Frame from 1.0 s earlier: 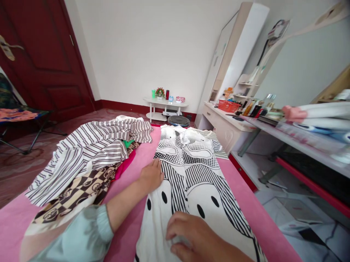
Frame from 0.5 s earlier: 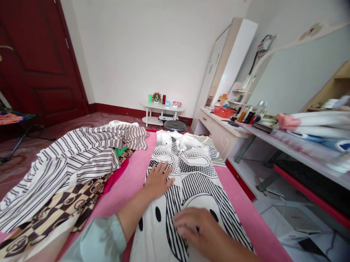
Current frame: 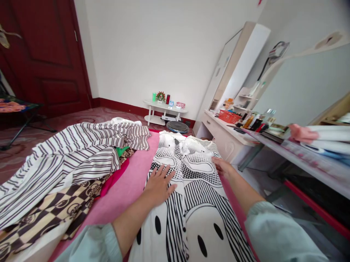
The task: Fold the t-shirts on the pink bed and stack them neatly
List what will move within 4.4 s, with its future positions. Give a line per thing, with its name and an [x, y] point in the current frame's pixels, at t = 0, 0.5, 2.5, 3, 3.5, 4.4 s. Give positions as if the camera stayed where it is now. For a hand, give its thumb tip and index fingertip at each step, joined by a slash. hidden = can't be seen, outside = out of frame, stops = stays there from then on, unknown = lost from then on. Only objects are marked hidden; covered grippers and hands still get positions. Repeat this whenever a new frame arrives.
white t-shirt with black smiley, dot and stripe print: [185, 196] [184, 193] [172, 201] [175, 192] [174, 188] [177, 187]
left hand: [177, 184]/[176, 171] [176, 184]/[176, 171] [171, 143]/[170, 142] [183, 178]/[187, 173] [182, 178]/[185, 172] [174, 172]/[181, 162]
right hand: [212, 159]/[212, 158] [208, 151]/[207, 148] unknown

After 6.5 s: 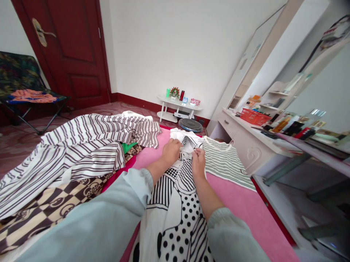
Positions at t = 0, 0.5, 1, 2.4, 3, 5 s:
white t-shirt with black smiley, dot and stripe print: [176, 196] [175, 196] [175, 194] [177, 206] [177, 222] outside
left hand: [178, 149]/[183, 147] [169, 137]/[170, 138] [175, 139]/[172, 141] [176, 166]/[179, 152] [172, 177]/[179, 169] unknown
right hand: [194, 152]/[196, 149] [192, 154]/[191, 147] [182, 154]/[176, 155] [183, 161]/[191, 152] [193, 187]/[198, 175] unknown

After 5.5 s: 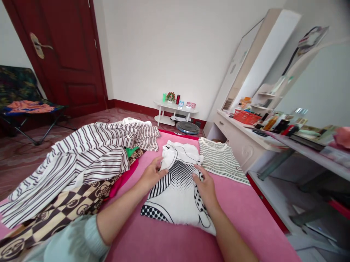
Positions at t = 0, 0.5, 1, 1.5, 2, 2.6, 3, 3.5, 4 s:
white t-shirt with black smiley, dot and stripe print: [179, 186] [180, 186] [181, 190] [176, 215] [178, 212] [179, 203] [179, 205] [179, 205] [175, 205]
left hand: [169, 172]/[163, 161] [171, 184]/[170, 179] [161, 208]/[162, 197] [141, 244]/[149, 225] [183, 182]/[183, 168] [180, 171]/[170, 159] [180, 172]/[172, 159] [181, 173]/[175, 161] [162, 166]/[156, 162]
right hand: [195, 175]/[196, 167] [195, 175]/[194, 171] [203, 217]/[199, 207] outside/[200, 250] [181, 176]/[184, 165] [196, 160]/[194, 158] [201, 166]/[200, 166] [196, 159]/[191, 153] [178, 162]/[176, 162]

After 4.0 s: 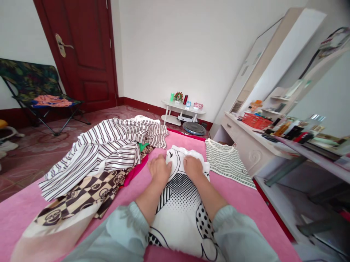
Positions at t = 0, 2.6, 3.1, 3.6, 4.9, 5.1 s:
white t-shirt with black smiley, dot and stripe print: [182, 198] [177, 165] [191, 224] [201, 234] [199, 229] [202, 233]
left hand: [171, 162]/[165, 157] [208, 253]/[221, 229] outside [195, 222]/[200, 212] [179, 246]/[179, 217] [190, 242]/[189, 218]
right hand: [186, 159]/[184, 159] [200, 152]/[200, 145] [211, 196]/[208, 182] unknown

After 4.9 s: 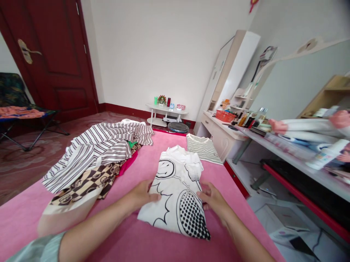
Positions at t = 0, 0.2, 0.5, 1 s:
white t-shirt with black smiley, dot and stripe print: [178, 191] [180, 191] [186, 184] [190, 187]
left hand: [163, 197]/[164, 186] [170, 193]/[170, 184] [198, 212]/[205, 203] [183, 163]/[188, 167]
right hand: [198, 191]/[201, 182] [196, 184]/[196, 177] [179, 174]/[186, 165] [189, 171]/[186, 173]

